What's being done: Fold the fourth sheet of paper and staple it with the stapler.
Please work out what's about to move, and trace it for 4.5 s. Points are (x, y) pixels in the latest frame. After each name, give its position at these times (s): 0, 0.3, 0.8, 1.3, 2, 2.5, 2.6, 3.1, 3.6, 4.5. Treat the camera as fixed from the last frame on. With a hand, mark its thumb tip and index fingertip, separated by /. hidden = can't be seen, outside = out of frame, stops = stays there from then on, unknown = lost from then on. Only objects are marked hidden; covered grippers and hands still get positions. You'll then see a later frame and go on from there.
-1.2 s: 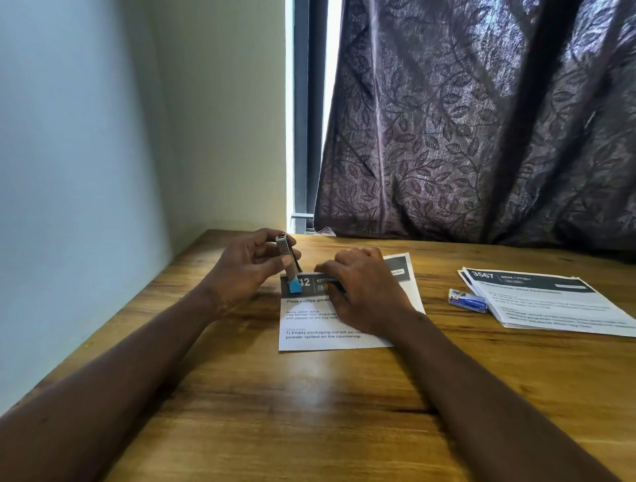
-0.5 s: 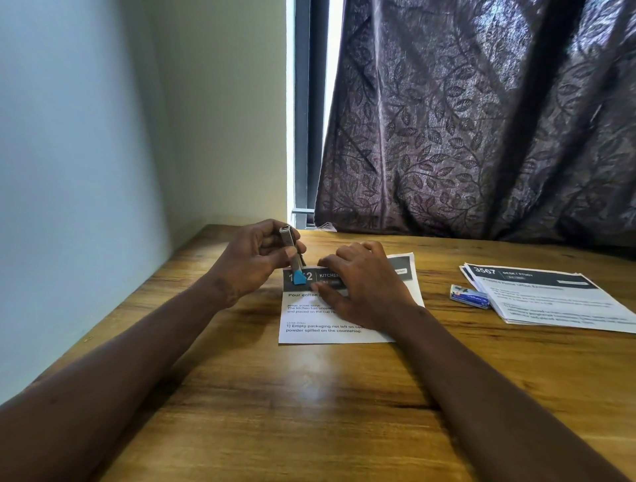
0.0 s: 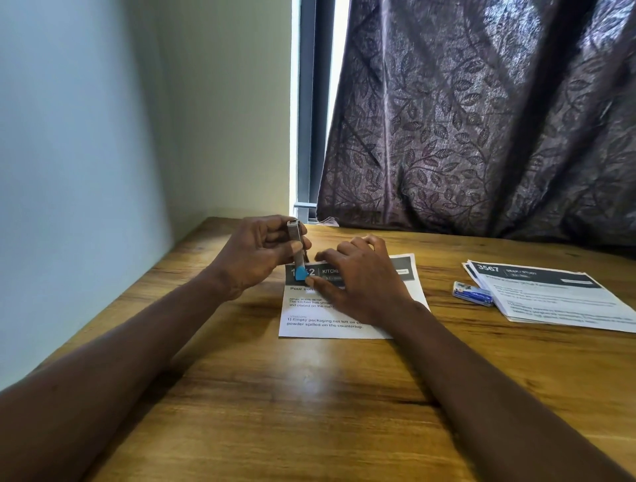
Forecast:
metal stapler with blue ends: (297, 249) (298, 250) (267, 266) (266, 273) (264, 283) (264, 283) (264, 283) (264, 283) (264, 283) (340, 259)
folded printed sheet marked 1342: (351, 298) (351, 299) (350, 298) (385, 303) (565, 237) (554, 282) (553, 288) (568, 294) stops
small blue staple box: (472, 293) (472, 293) (472, 293) (472, 293) (472, 293) (472, 293) (472, 293) (472, 293) (472, 293) (456, 269)
left hand: (296, 248)/(304, 232) (297, 246)/(301, 229) (276, 251)/(275, 250) (325, 269)/(328, 272) (496, 219)/(493, 227) (501, 258)/(489, 255) (516, 265)/(488, 240) (561, 323)/(549, 307) (398, 282)/(389, 244) (362, 276)/(349, 248)
right hand: (306, 275)/(316, 256) (309, 276)/(315, 256) (327, 264)/(328, 254) (360, 251)/(362, 237) (614, 344)/outside (620, 345)/outside (620, 344)/outside (619, 345)/outside (577, 319)/(586, 284) (447, 263)/(465, 252)

